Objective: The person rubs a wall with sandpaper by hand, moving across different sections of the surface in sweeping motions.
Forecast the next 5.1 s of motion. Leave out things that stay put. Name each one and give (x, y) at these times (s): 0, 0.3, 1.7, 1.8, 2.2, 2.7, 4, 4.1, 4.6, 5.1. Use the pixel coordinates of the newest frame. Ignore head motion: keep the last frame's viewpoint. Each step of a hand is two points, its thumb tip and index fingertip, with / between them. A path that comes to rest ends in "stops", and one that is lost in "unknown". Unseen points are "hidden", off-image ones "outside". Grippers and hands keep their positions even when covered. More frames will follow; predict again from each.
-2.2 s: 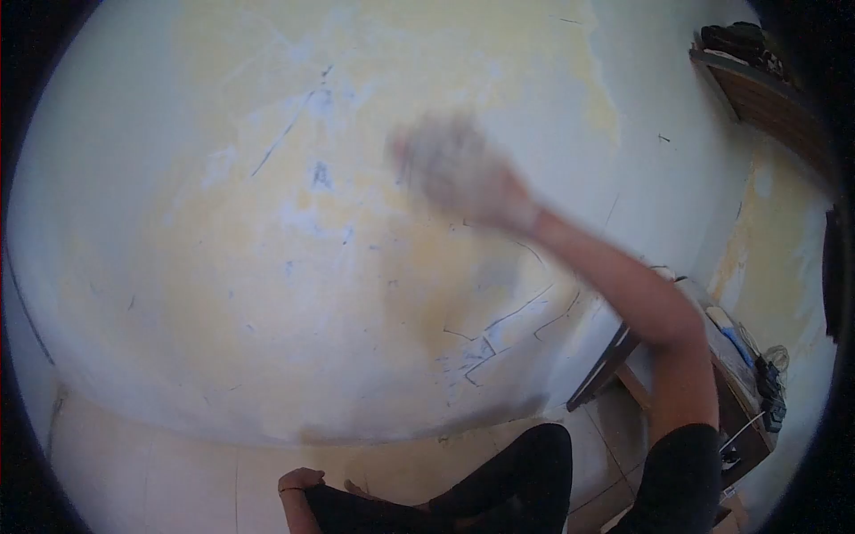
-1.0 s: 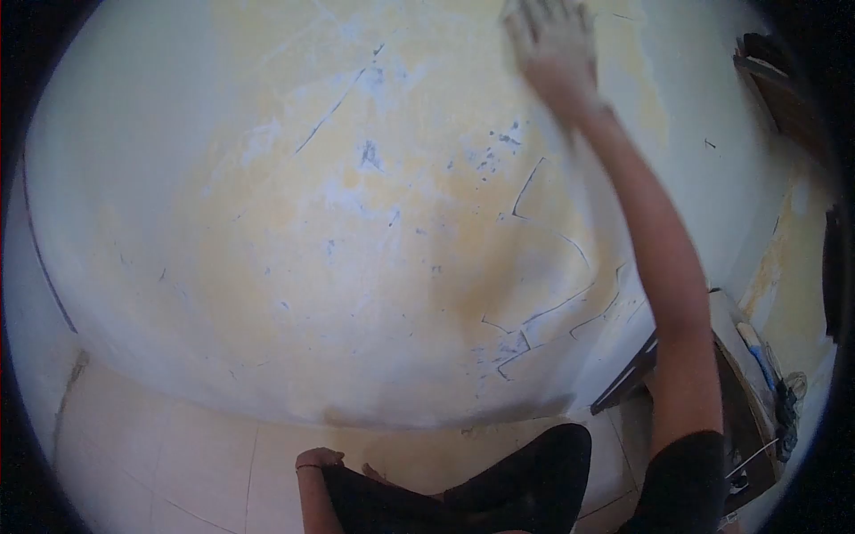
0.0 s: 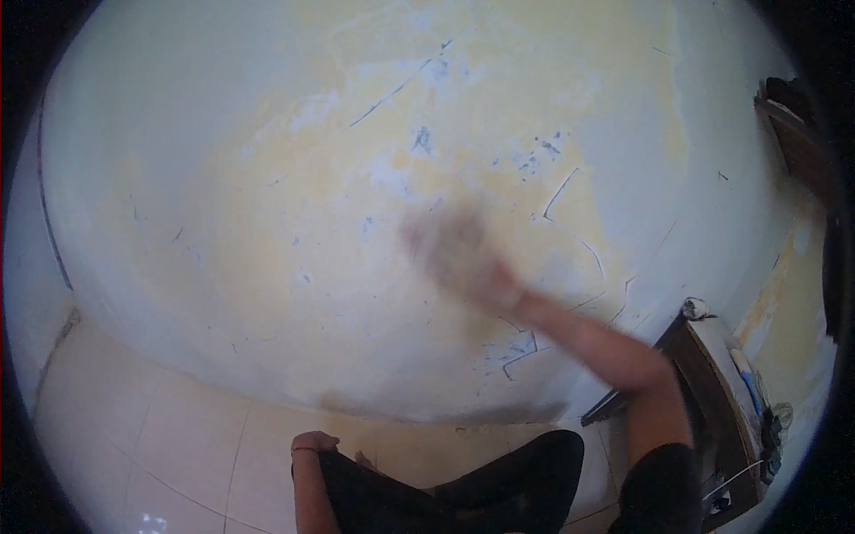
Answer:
red sandpaper with pale backing: (441, 238) (430, 349) (461, 196) (441, 251) (536, 43) (434, 362) (632, 72) (633, 70) (476, 371) (579, 344)
right hand: (443, 252)/(423, 226) (428, 362)/(402, 351) (458, 224)/(439, 191) (441, 270)/(417, 245) (539, 78)/(524, 43) (430, 352)/(400, 339) (608, 82)/(605, 44) (615, 66)/(622, 31) (474, 385)/(458, 368) (599, 349)/(586, 335)

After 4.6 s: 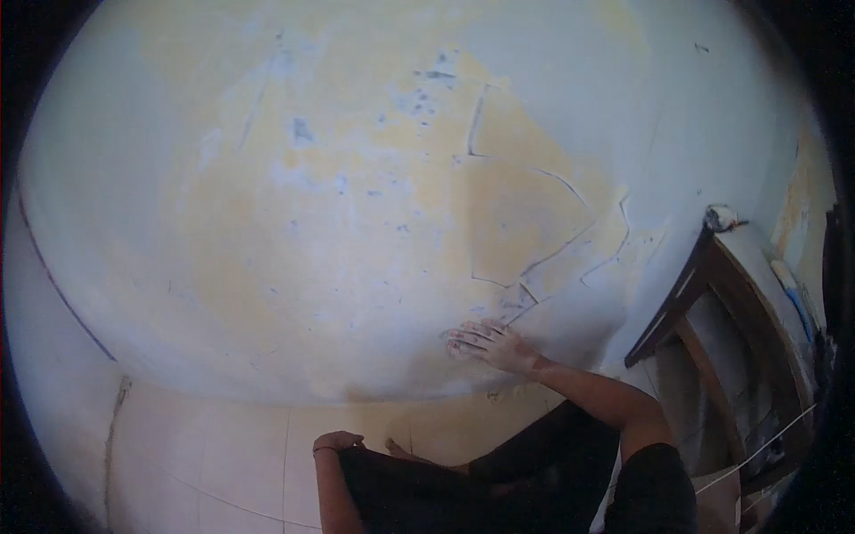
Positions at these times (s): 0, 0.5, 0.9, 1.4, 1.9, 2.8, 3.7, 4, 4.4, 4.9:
red sandpaper with pale backing: (474, 339) (575, 291) (673, 289) (508, 306) (493, 327) (528, 269) (537, 260) (533, 270) (568, 203) (531, 299)
right hand: (476, 355)/(452, 341) (601, 293)/(584, 278) (656, 285)/(667, 275) (490, 316)/(505, 283) (474, 340)/(477, 313) (499, 283)/(515, 255) (508, 270)/(529, 242) (505, 275)/(522, 247) (537, 217)/(564, 189) (506, 304)/(528, 279)

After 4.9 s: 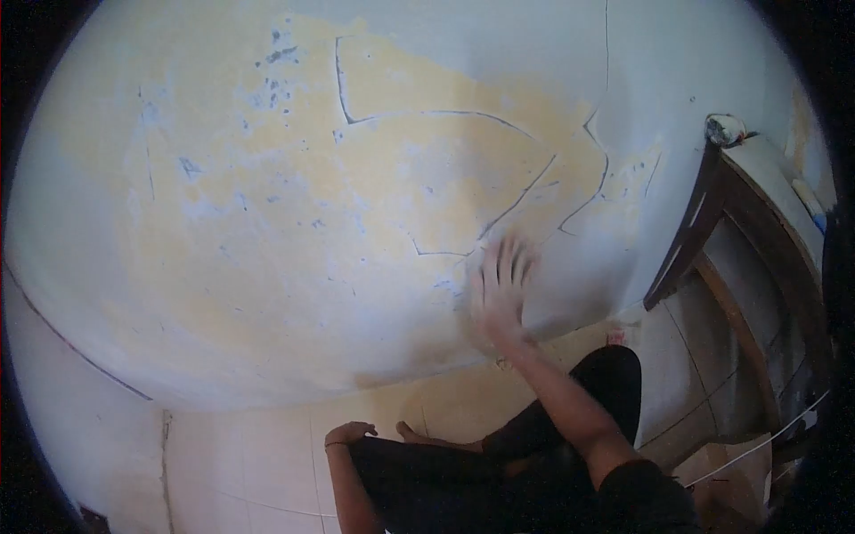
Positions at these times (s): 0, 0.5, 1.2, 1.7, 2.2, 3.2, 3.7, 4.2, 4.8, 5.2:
red sandpaper with pale backing: (504, 262) (494, 299) (499, 280) (496, 295) (487, 220) (484, 105) (523, 188) (511, 271) (510, 280) (514, 226)
right hand: (474, 273)/(495, 239) (469, 302)/(484, 270) (470, 283)/(485, 250) (468, 296)/(477, 264) (453, 244)/(468, 205) (454, 144)/(477, 92) (490, 201)/(522, 163) (480, 280)/(492, 246) (480, 281)/(502, 249) (478, 243)/(500, 207)

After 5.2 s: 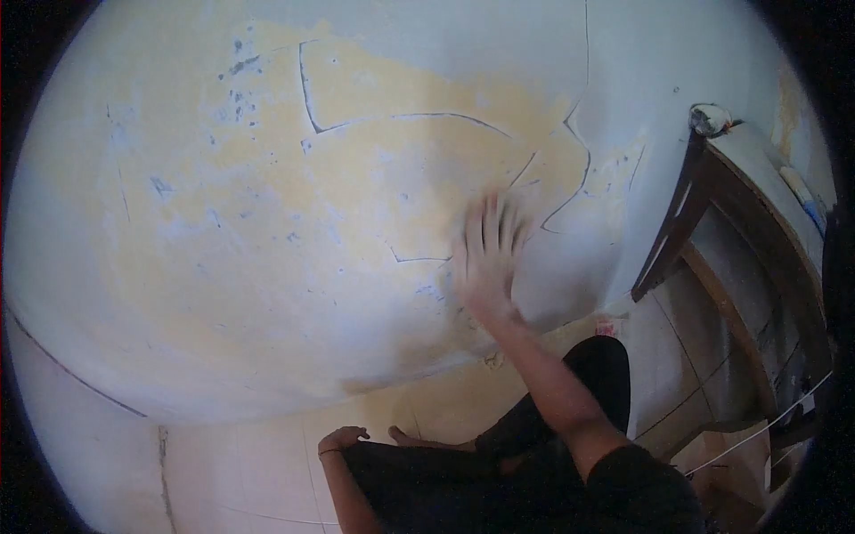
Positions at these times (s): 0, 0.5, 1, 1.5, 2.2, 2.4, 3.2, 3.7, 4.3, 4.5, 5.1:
red sandpaper with pale backing: (494, 227) (446, 113) (439, 117) (472, 280) (448, 210) (412, 106) (470, 292) (444, 181) (469, 167) (483, 300) (486, 305)
right hand: (458, 246)/(479, 208) (415, 157)/(439, 103) (403, 161)/(424, 105) (440, 295)/(441, 260) (413, 234)/(425, 190) (379, 152)/(397, 94) (439, 299)/(449, 267) (410, 216)/(423, 169) (428, 199)/(451, 152) (455, 302)/(469, 272) (462, 318)/(475, 289)

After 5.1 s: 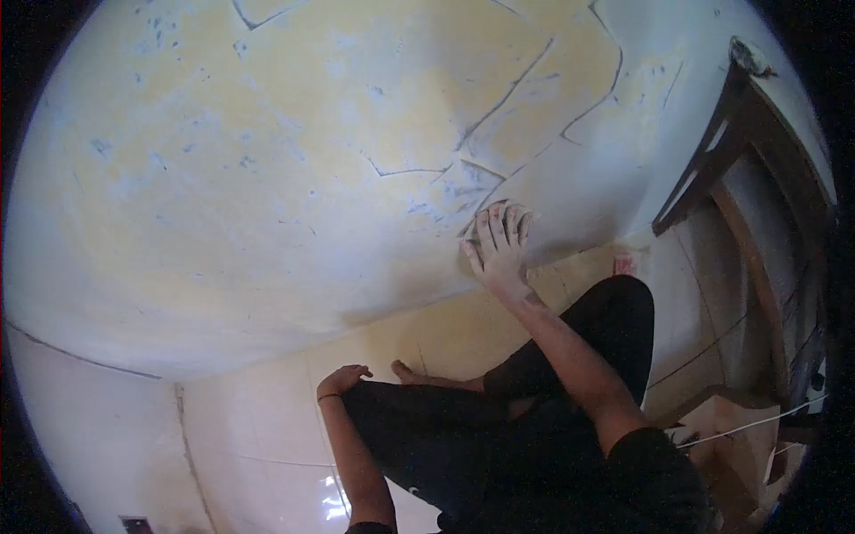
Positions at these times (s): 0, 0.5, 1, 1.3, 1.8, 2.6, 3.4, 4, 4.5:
red sandpaper with pale backing: (494, 227) (533, 205) (546, 185) (621, 170) (634, 168) (477, 202) (645, 95) (648, 172) (616, 160)
right hand: (466, 242)/(481, 208) (542, 214)/(543, 183) (573, 181)/(560, 164) (624, 176)/(628, 159) (641, 173)/(647, 165) (460, 218)/(471, 175) (595, 98)/(643, 78) (631, 160)/(657, 159) (605, 157)/(632, 139)

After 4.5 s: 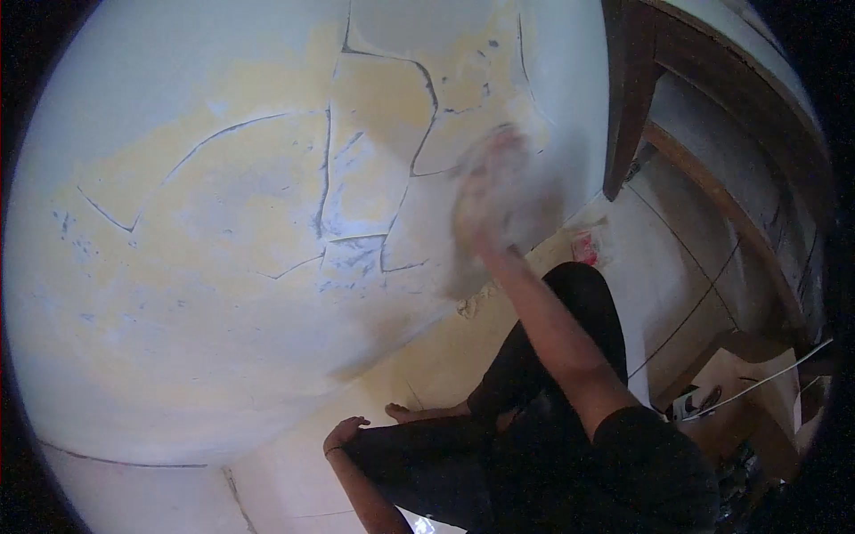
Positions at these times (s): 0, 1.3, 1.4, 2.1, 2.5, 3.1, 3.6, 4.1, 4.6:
red sandpaper with pale backing: (492, 166) (397, 192) (393, 174) (406, 232) (212, 53) (112, 180) (207, 314) (39, 230) hidden
right hand: (478, 167)/(502, 134) (366, 222)/(360, 173) (359, 213)/(358, 163) (376, 253)/(387, 210) (187, 95)/(188, 24) (125, 213)/(90, 171) (207, 300)/(172, 302) (68, 242)/(48, 247) unknown

